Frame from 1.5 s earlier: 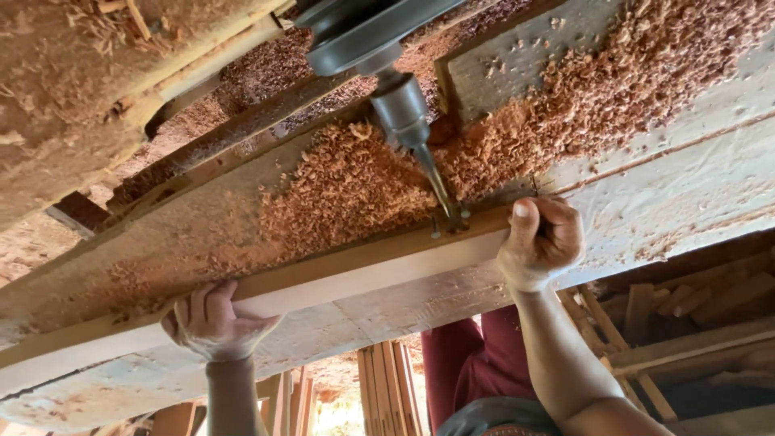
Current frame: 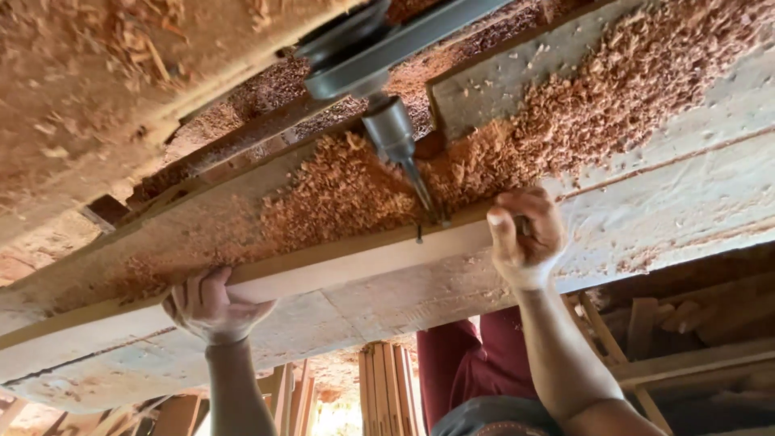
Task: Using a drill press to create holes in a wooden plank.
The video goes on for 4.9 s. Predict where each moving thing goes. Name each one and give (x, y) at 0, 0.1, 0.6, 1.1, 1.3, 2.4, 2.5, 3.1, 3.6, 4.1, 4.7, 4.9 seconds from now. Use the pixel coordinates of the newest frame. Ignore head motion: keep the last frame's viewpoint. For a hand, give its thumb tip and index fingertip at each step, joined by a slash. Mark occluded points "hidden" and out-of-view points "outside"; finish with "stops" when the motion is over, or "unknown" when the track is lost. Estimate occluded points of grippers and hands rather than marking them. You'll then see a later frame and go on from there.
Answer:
long light wooden plank: (266, 277) (268, 281) (272, 283) (276, 280) (271, 281) (270, 278) (271, 276) (267, 279) (278, 293) (267, 294) (262, 291) (261, 289)
left hand: (274, 299)/(229, 279) (277, 302)/(231, 280) (282, 297)/(236, 283) (281, 307)/(236, 286) (283, 304)/(233, 286) (270, 306)/(234, 286) (273, 305)/(234, 285) (273, 297)/(229, 280) (260, 284)/(244, 288) (277, 309)/(233, 292) (273, 313)/(233, 299) (274, 317)/(233, 300)
right hand: (494, 211)/(503, 205) (493, 211)/(501, 207) (502, 214)/(509, 210) (506, 192)/(517, 190) (489, 197)/(495, 198) (498, 194)/(501, 209) (503, 201)/(503, 209) (495, 204)/(494, 201) (496, 236)/(501, 231) (502, 217)/(502, 221) (509, 217)/(508, 214) (511, 213)/(513, 211)

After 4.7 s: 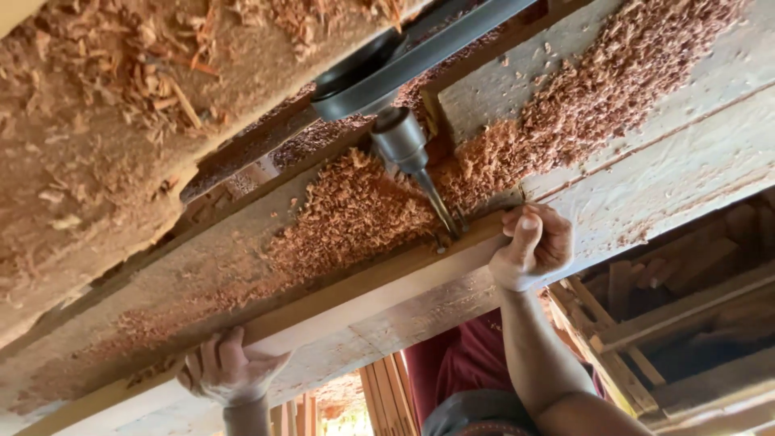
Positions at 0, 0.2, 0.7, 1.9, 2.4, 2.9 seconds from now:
long light wooden plank: (279, 331) (277, 329) (278, 325) (275, 334) (283, 330) (289, 315)
left hand: (287, 348)/(240, 338) (290, 352)/(240, 339) (286, 354)/(241, 340) (290, 333)/(239, 330) (291, 336)/(236, 326) (290, 322)/(235, 316)
right hand: (532, 222)/(527, 217) (533, 218)/(532, 214) (531, 211)/(526, 206) (510, 214)/(505, 206) (531, 212)/(522, 203) (512, 201)/(505, 199)

